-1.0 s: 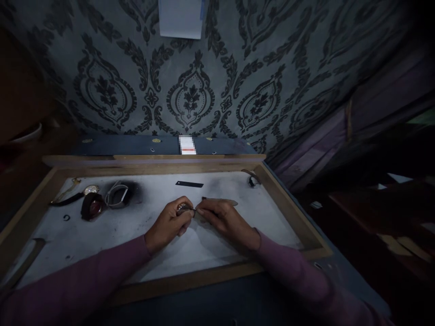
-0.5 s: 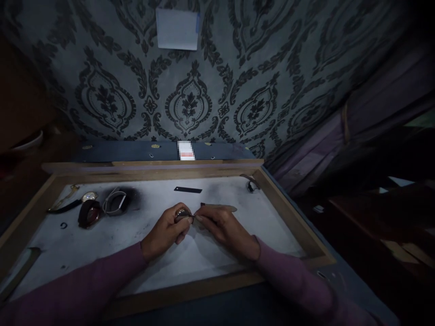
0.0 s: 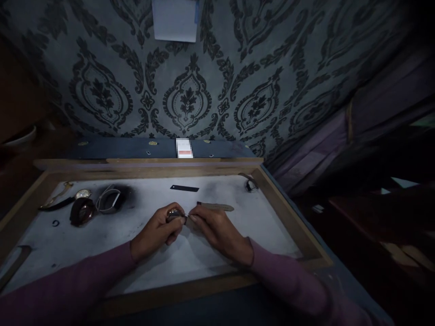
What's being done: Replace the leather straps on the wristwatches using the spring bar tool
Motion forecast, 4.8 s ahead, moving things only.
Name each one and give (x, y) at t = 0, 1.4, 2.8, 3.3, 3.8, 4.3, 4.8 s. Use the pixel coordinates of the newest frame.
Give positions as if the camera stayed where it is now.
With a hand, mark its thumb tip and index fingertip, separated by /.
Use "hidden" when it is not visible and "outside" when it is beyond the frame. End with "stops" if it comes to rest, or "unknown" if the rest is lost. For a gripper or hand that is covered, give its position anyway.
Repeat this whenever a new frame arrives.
silver wristwatch with grey leather strap: (175, 216) (177, 216) (169, 208) (173, 212) stops
small metal spring bar tool: (188, 216) (209, 198) (192, 193) (189, 204) (184, 211) stops
left hand: (188, 217)/(182, 220) (187, 222)/(182, 222) (182, 210)/(176, 212) (182, 215)/(177, 216) (184, 215)/(179, 217) stops
right hand: (191, 217)/(188, 223) (207, 200)/(205, 202) (192, 193)/(195, 203) (187, 206)/(190, 216) (185, 210)/(186, 226) (185, 212)/(186, 229) (184, 213)/(183, 228)

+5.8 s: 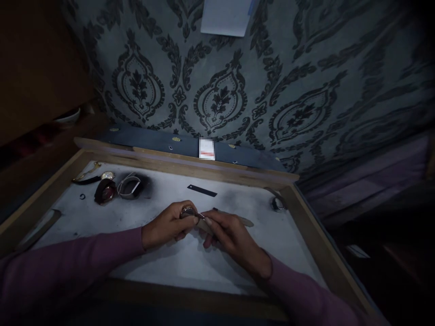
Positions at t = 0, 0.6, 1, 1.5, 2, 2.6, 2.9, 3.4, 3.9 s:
small metal spring bar tool: (202, 216) (200, 218) (200, 219) (201, 220) (201, 217) (203, 215) (205, 214) (207, 211) (211, 210)
left hand: (202, 217)/(195, 221) (202, 219)/(194, 222) (202, 221)/(195, 223) (201, 220)/(194, 223) (201, 217)/(193, 220) (203, 213)/(192, 218) (202, 208)/(191, 219) (201, 204)/(192, 217) (200, 201)/(192, 215)
right hand: (203, 219)/(195, 227) (201, 220)/(194, 232) (200, 223)/(201, 240) (201, 224)/(201, 241) (202, 218)/(202, 232) (198, 217)/(198, 215) (199, 216)/(201, 216) (200, 215)/(201, 213) (203, 210)/(204, 209)

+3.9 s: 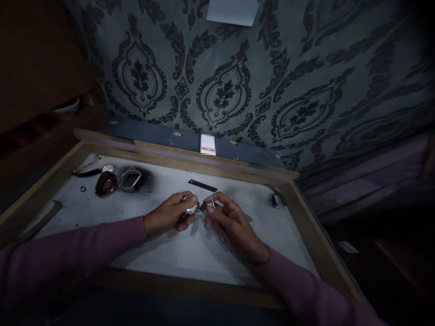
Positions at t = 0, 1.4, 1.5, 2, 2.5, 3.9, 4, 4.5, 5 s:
small metal spring bar tool: (213, 204) (215, 201) (215, 201) (215, 204) (215, 204) (213, 208) (212, 208) (207, 209) (204, 209)
left hand: (202, 195)/(193, 209) (204, 209)/(199, 208) (204, 208)/(199, 209) (204, 211)/(201, 209) (205, 212)/(202, 209) (206, 210)/(202, 212) (206, 210)/(202, 213) (207, 211)/(197, 216) (204, 211)/(196, 214)
right hand: (206, 204)/(206, 203) (208, 203)/(208, 202) (208, 204)/(207, 203) (208, 206)/(207, 206) (208, 206)/(208, 206) (206, 211)/(208, 209) (206, 210)/(211, 212) (203, 213)/(210, 217) (201, 213)/(209, 218)

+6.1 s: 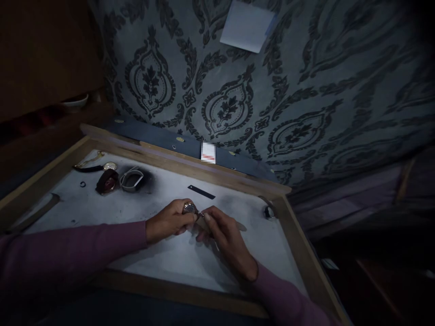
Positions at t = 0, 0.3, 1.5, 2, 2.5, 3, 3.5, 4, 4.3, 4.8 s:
silver wristwatch with grey leather strap: (190, 209) (190, 210) (191, 210) (190, 209) (206, 207) (213, 206) (212, 205) stops
small metal spring bar tool: (202, 215) (201, 215) (201, 216) (202, 214) (216, 213) stops
left hand: (201, 218)/(195, 218) (201, 218)/(194, 218) (201, 217)/(194, 219) (202, 216)/(194, 217) (217, 216)/(211, 216) (226, 215)/(218, 214) (225, 213)/(217, 212) (220, 212)/(215, 213) stops
right hand: (202, 213)/(199, 224) (202, 212)/(198, 223) (202, 214)/(199, 226) (204, 212)/(199, 222) (219, 212)/(212, 224) (224, 213)/(220, 225) (223, 212)/(219, 224) stops

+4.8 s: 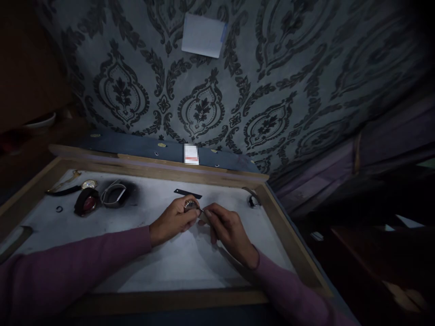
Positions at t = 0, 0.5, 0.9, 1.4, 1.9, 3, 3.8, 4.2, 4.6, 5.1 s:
small metal spring bar tool: (203, 211) (202, 211) (210, 209) (213, 209) (212, 209) (208, 211) stops
left hand: (203, 212)/(199, 212) (204, 212)/(199, 212) (209, 209)/(205, 211) (212, 208)/(206, 211) (211, 209)/(204, 210) (207, 210)/(202, 213) stops
right hand: (205, 211)/(202, 222) (205, 211)/(202, 221) (213, 207)/(210, 216) (211, 210)/(208, 216) (210, 211)/(208, 219) (213, 210)/(210, 218) (211, 210)/(208, 218) stops

